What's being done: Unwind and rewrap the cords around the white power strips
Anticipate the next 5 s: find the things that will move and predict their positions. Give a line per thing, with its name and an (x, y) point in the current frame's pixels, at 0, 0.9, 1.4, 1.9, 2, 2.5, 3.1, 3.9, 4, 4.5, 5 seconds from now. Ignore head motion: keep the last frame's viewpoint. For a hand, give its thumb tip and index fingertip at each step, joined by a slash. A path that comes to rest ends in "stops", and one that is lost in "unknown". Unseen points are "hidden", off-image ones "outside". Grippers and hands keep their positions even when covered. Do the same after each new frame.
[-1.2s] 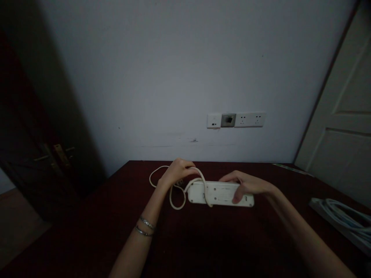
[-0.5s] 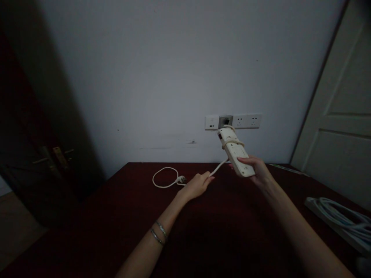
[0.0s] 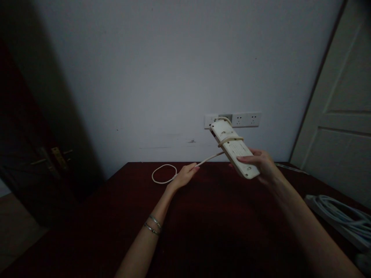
white power strip with cord: (234, 148) (228, 160) (214, 181) (208, 196) (204, 194) (210, 164) (206, 165) (205, 168) (203, 169) (202, 171) (203, 174)
left hand: (199, 168)/(195, 174) (196, 170)/(194, 174) (190, 163)/(191, 164) (191, 163)/(193, 165) (192, 163)/(194, 165) (177, 178)/(177, 174) (182, 179)/(178, 183) (180, 157)/(175, 152) (182, 156)/(176, 153) (178, 154)/(179, 152) (184, 160)/(182, 152)
right hand: (235, 159)/(231, 152) (234, 167)/(232, 159) (223, 187)/(213, 179) (222, 205)/(211, 192) (220, 204)/(208, 190) (214, 174)/(212, 162) (209, 175)/(205, 167) (208, 179)/(206, 168) (207, 179)/(205, 168) (206, 180)/(204, 169) (205, 182)/(203, 174)

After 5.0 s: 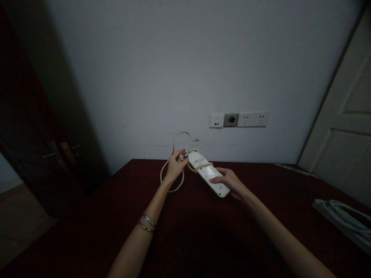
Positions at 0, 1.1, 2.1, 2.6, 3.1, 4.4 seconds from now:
white power strip with cord: (208, 173) (213, 175) (221, 166) (197, 218) (222, 167) (217, 167)
left hand: (189, 159)/(187, 150) (197, 167)/(199, 153) (189, 154)/(191, 154) (204, 163)/(202, 156) unknown
right hand: (210, 181)/(208, 173) (215, 182)/(215, 162) (234, 177)/(223, 156) (225, 228)/(202, 193) (234, 178)/(223, 151) (223, 176)/(220, 149)

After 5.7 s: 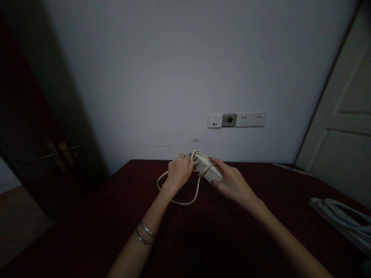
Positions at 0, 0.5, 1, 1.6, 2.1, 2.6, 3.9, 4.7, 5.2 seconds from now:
white power strip with cord: (209, 169) (211, 175) (210, 171) (214, 169) (221, 167) (228, 160) (226, 153) (213, 166) (207, 178)
left hand: (192, 160)/(190, 163) (200, 162)/(202, 162) (197, 166)/(205, 161) (202, 164)/(203, 162) (114, 138)/(121, 137) (118, 138)/(124, 138) (172, 155)/(171, 160) (188, 162)/(191, 163) (188, 157)/(189, 161)
right hand: (217, 180)/(208, 158) (213, 179)/(210, 158) (213, 175)/(214, 159) (218, 172)/(222, 159) (225, 168)/(229, 159) (231, 163)/(233, 155) (236, 157)/(231, 147) (221, 162)/(216, 159) (205, 179)/(203, 166)

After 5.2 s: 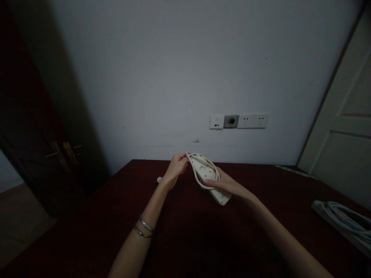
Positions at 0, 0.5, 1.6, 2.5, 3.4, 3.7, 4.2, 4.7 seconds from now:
white power strip with cord: (209, 178) (216, 170) (229, 168) (231, 168) (209, 181) (217, 173) (248, 163) (232, 163)
left hand: (190, 157)/(192, 162) (186, 157)/(187, 162) (178, 158)/(182, 158) (195, 173)/(202, 166) (194, 171)/(195, 162) (197, 168)/(197, 154) (186, 164)/(187, 152) (187, 156)/(190, 149)
right hand: (207, 180)/(205, 167) (217, 169)/(211, 161) (238, 162)/(220, 168) (240, 163)/(221, 170) (208, 174)/(205, 173) (217, 162)/(214, 166) (251, 154)/(245, 152) (234, 151)/(225, 152)

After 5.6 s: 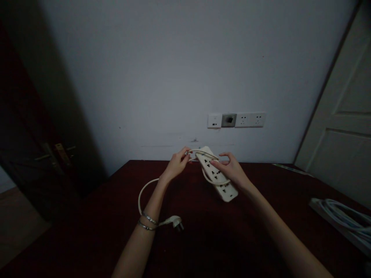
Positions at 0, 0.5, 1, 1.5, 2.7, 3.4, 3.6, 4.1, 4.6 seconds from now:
white power strip with cord: (216, 174) (216, 169) (219, 172) (216, 177) (226, 176) (230, 176) (246, 155) (242, 150) (205, 184)
left hand: (190, 156)/(193, 155) (208, 174)/(200, 165) (199, 171)/(201, 164) (197, 165)/(199, 160) (195, 165)/(190, 168) (190, 153)/(184, 154) (177, 155)/(173, 156) (180, 159)/(181, 163) (198, 160)/(194, 161)
right hand: (211, 162)/(216, 156) (220, 160)/(214, 158) (217, 157)/(217, 162) (217, 159)/(216, 163) (228, 153)/(225, 156) (232, 147)/(227, 152) unknown

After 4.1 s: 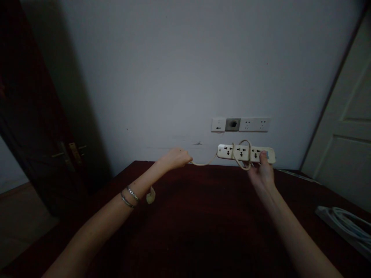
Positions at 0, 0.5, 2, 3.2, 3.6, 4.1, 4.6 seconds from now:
white power strip with cord: (246, 154) (209, 185) (224, 174) (220, 192) (224, 193) (223, 193) (224, 186)
left hand: (185, 160)/(186, 165) (202, 162)/(198, 163) (208, 163)/(207, 159) (196, 179)/(192, 176) (189, 159)/(189, 156) (196, 154)/(193, 148) (201, 177)/(203, 178)
right hand: (262, 151)/(263, 151) (213, 167)/(211, 163) (233, 152)/(231, 155) (220, 163)/(218, 169) (218, 166)/(217, 171) (218, 166)/(216, 170) (221, 162)/(219, 166)

